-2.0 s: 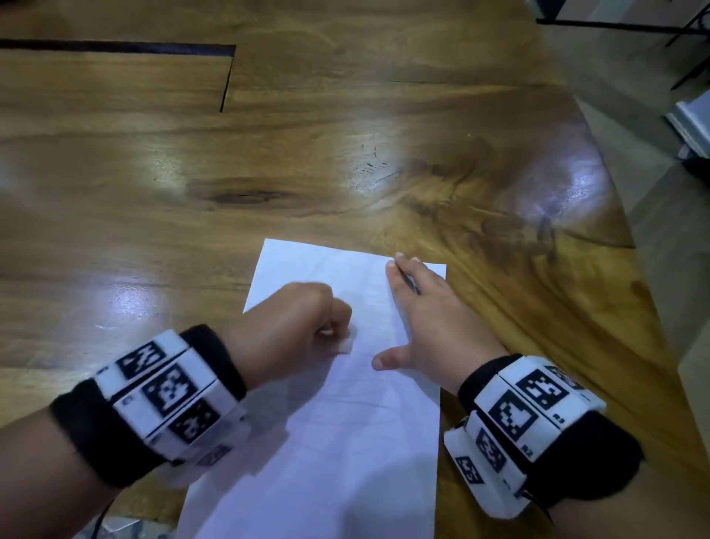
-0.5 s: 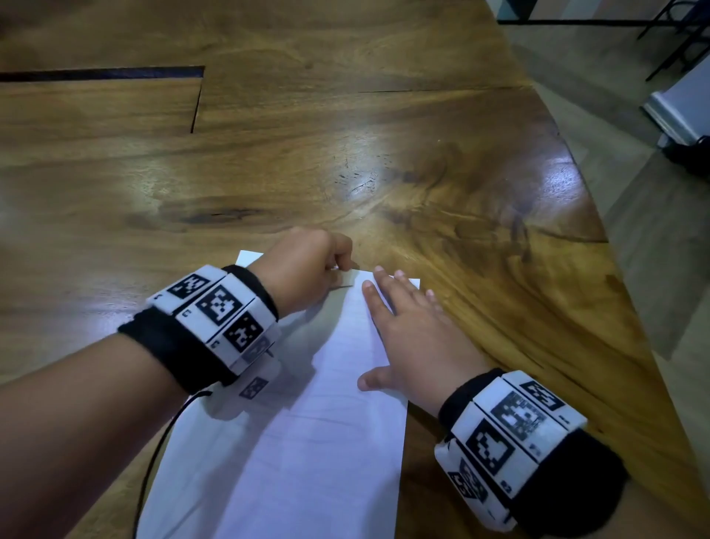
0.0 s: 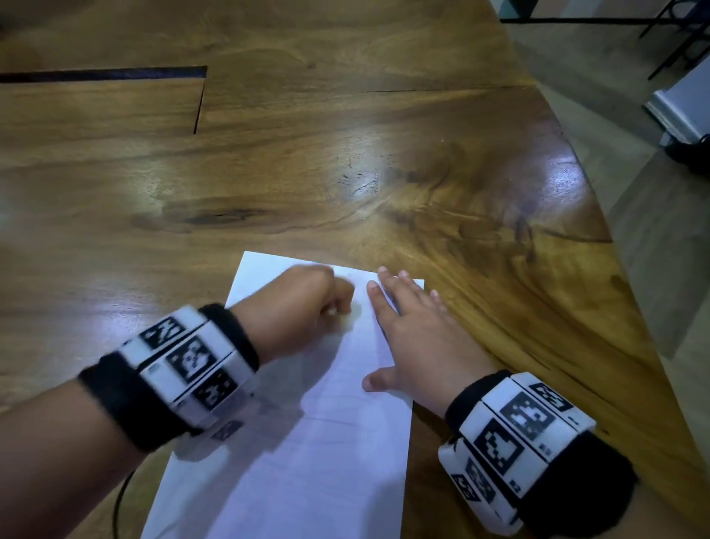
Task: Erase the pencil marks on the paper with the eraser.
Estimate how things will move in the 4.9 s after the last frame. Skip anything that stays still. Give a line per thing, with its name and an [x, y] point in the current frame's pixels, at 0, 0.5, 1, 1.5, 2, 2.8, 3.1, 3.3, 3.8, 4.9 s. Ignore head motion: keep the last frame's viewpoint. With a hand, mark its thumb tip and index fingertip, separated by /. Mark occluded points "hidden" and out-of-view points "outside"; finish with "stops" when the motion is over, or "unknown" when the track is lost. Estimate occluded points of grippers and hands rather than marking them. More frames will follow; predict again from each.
small white eraser: [344, 321] [345, 331] [334, 354] [335, 378] [348, 344] [357, 281] [357, 319] [372, 281] [359, 327] [345, 368]
left hand: [345, 318]/[342, 322] [345, 329]/[337, 333] [340, 357]/[325, 356] [337, 377]/[334, 381] [352, 342]/[350, 342] [350, 279]/[361, 274] [351, 312]/[358, 309] [367, 276]/[370, 273] [354, 321]/[356, 321] [337, 357]/[349, 357]
right hand: [355, 374]/[366, 269] [355, 374]/[366, 269] [355, 374]/[366, 269] [355, 375]/[366, 270] [356, 374]/[367, 269] [359, 373]/[387, 270] stops

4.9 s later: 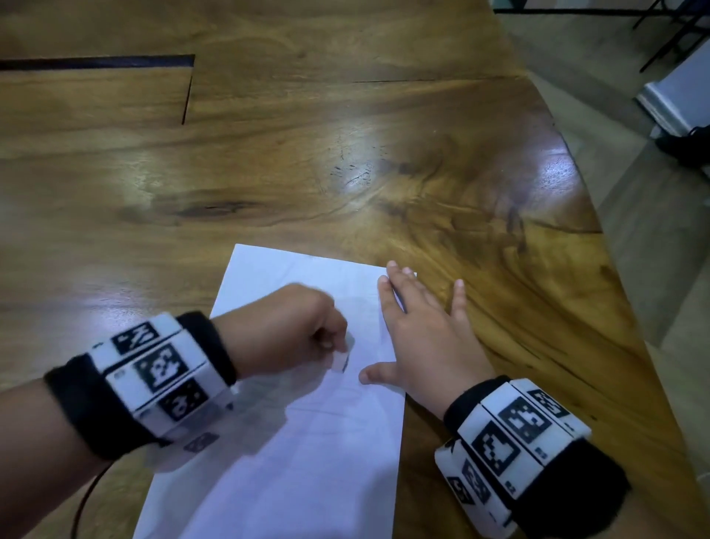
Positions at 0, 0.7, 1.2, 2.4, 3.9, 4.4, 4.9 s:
small white eraser: [338, 360] [350, 277] [359, 311] [372, 311] [381, 284] [389, 279] [377, 307]
left hand: [329, 349]/[342, 349] [352, 278]/[355, 261] [358, 308]/[356, 305] [370, 304]/[369, 305] [381, 283]/[381, 276] [388, 274]/[388, 268] [381, 303]/[374, 299]
right hand: [350, 367]/[380, 265] [350, 368]/[380, 266] [351, 367]/[379, 266] [357, 375]/[392, 262] [365, 382]/[398, 266] stops

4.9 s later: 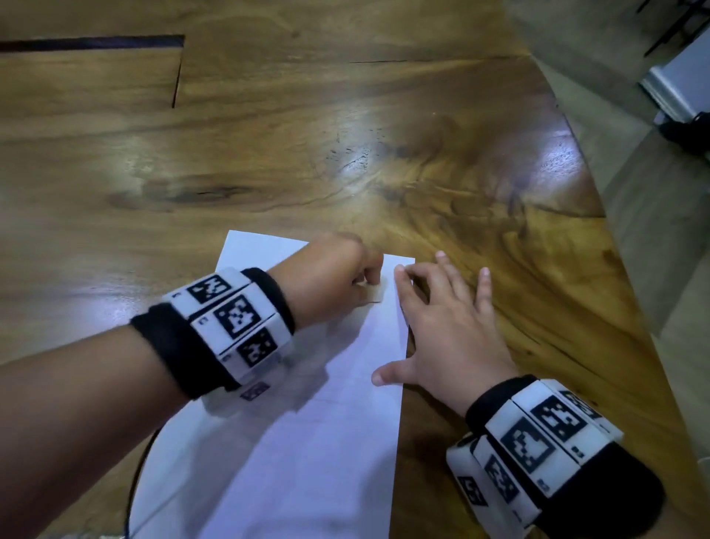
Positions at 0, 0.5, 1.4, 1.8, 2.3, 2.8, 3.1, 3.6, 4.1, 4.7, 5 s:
small white eraser: [374, 293] [379, 302] [390, 283] [384, 290] [391, 316] [373, 364] [392, 307] [371, 323] [357, 353] [336, 376] [335, 366]
left hand: [378, 289]/[371, 285] [384, 297]/[376, 301] [387, 280]/[386, 280] [377, 286]/[379, 283] [383, 310]/[385, 315] [370, 357]/[361, 364] [391, 301]/[390, 302] [373, 315]/[365, 320] [350, 347]/[345, 352] [331, 363]/[342, 366] [332, 358]/[328, 361]

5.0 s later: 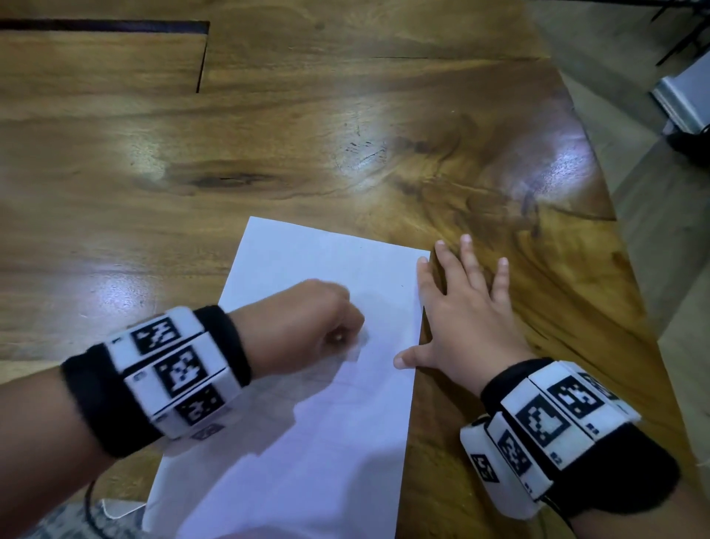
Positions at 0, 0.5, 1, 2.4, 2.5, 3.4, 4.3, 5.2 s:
small white eraser: [351, 350] [333, 359] [342, 317] [299, 262] [325, 251] [327, 252] [316, 355] [309, 372]
white sheet of paper: [305, 379] [305, 379] [306, 378] [333, 340] stops
left hand: [348, 343]/[344, 345] [329, 349]/[333, 350] [340, 309]/[343, 314] [299, 255]/[299, 246] [322, 248]/[321, 233] [325, 243]/[323, 242] [307, 347]/[305, 349] [301, 368]/[299, 375]
right hand: [385, 354]/[421, 248] [385, 354]/[421, 250] [385, 354]/[422, 250] [356, 333]/[348, 237] [357, 332]/[347, 236] [354, 340]/[344, 235] stops

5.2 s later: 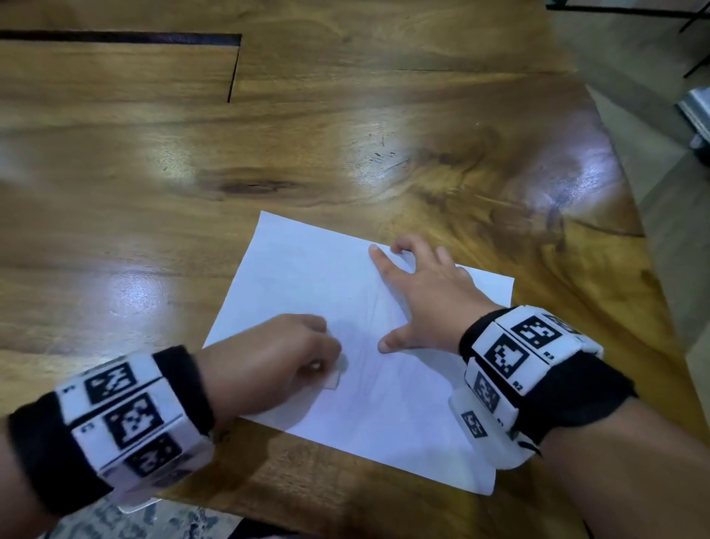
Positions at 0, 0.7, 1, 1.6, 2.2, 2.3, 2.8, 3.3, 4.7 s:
small white eraser: [331, 379] [340, 336] [325, 379] [332, 371] [287, 416] [311, 373] [356, 333] [359, 321] [364, 276]
left hand: [322, 375]/[320, 382] [341, 334]/[327, 335] [327, 373]/[325, 378] [335, 369]/[331, 376] [299, 406]/[289, 407] [322, 376]/[315, 377] [361, 334]/[347, 337] [356, 317]/[347, 323] [360, 275]/[357, 275]

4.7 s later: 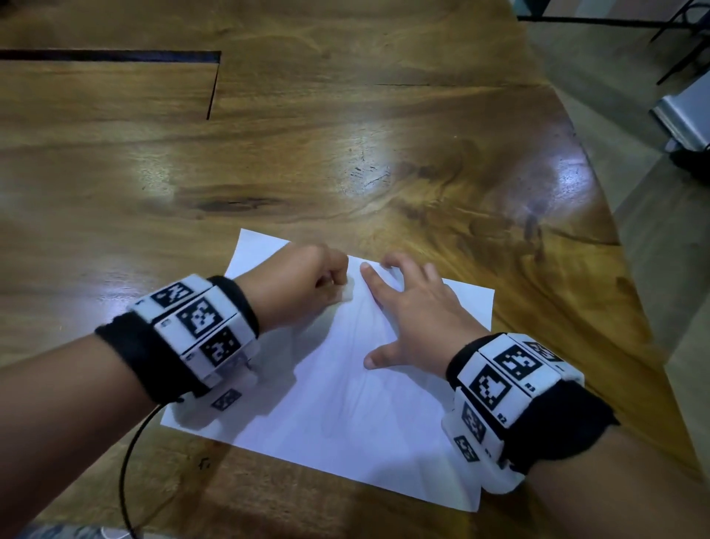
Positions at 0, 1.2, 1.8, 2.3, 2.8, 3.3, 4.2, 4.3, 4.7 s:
small white eraser: [345, 292] [350, 265] [347, 340] [352, 294] [366, 272] [365, 291] [354, 343] [338, 397] [343, 375]
left hand: [341, 291]/[337, 291] [348, 261]/[344, 258] [350, 334]/[338, 340] [352, 294]/[351, 287] [362, 265]/[363, 264] [363, 284]/[358, 288] [358, 342]/[340, 346] [340, 398]/[332, 401] [348, 374]/[331, 383]
right hand: [358, 362]/[357, 259] [357, 363]/[357, 259] [357, 362]/[359, 258] [369, 364]/[369, 262] stops

